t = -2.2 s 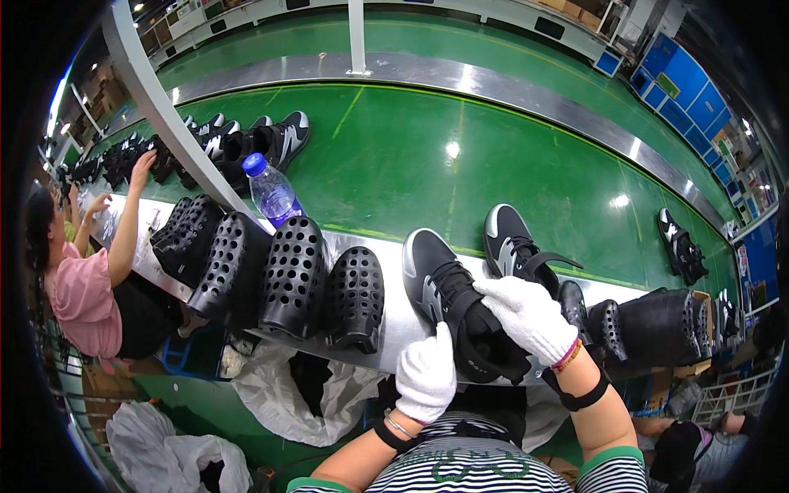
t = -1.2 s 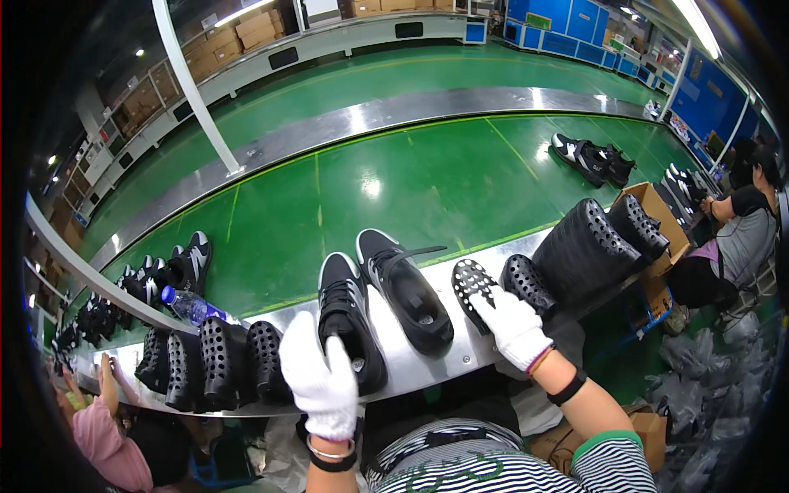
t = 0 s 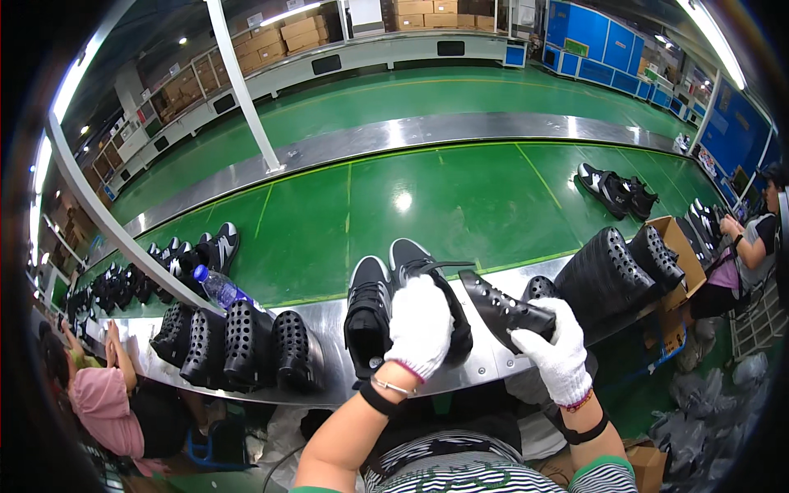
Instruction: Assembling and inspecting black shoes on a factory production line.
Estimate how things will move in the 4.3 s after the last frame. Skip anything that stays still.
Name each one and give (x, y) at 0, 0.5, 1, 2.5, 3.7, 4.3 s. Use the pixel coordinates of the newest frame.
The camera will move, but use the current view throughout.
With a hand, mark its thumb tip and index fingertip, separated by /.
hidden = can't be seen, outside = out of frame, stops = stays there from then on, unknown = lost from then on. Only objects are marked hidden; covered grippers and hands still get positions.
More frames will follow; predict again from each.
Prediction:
black and grey sneaker: (369, 311) (369, 311) (369, 311) (369, 311) (342, 254) (310, 240)
black and grey sneaker: (422, 279) (433, 317) (436, 310) (438, 336) (386, 241) (342, 225)
black perforated shoe insert: (505, 313) (477, 343) hidden hidden hidden hidden
left hand: (444, 318)/(432, 296) (431, 300)/(421, 297) (438, 312)/(433, 303) (423, 363)/(429, 337) (374, 373)/(352, 353) (383, 366)/(371, 351)
right hand: (516, 336)/(530, 307) (486, 357)/(497, 325) (462, 364)/(451, 359) (474, 354)/(468, 351) (342, 272)/(354, 277) (373, 297)/(370, 279)

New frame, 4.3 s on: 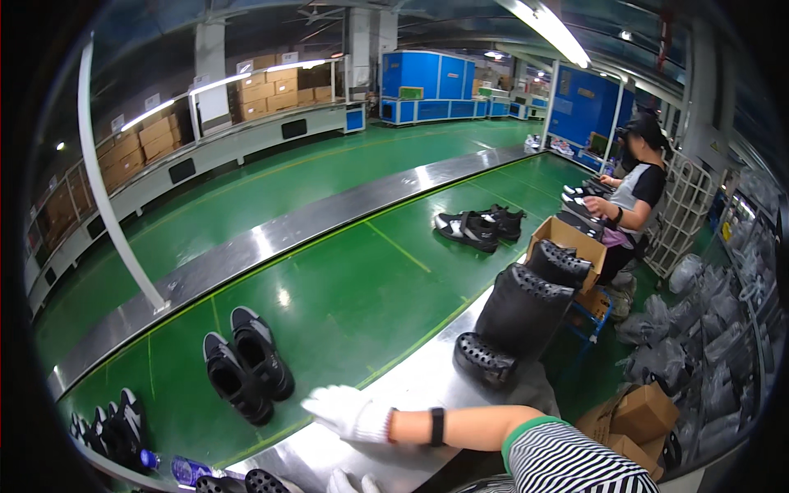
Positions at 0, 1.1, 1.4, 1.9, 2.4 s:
left hand: (366, 476)/(346, 468) (394, 444)/(370, 428) (394, 451)/(385, 440) (389, 439)/(381, 436) (390, 443)/(381, 434)
right hand: (319, 419)/(307, 404) (408, 435)/(403, 423) (409, 439)/(404, 431) (410, 419)/(400, 405) (396, 418)/(389, 403)

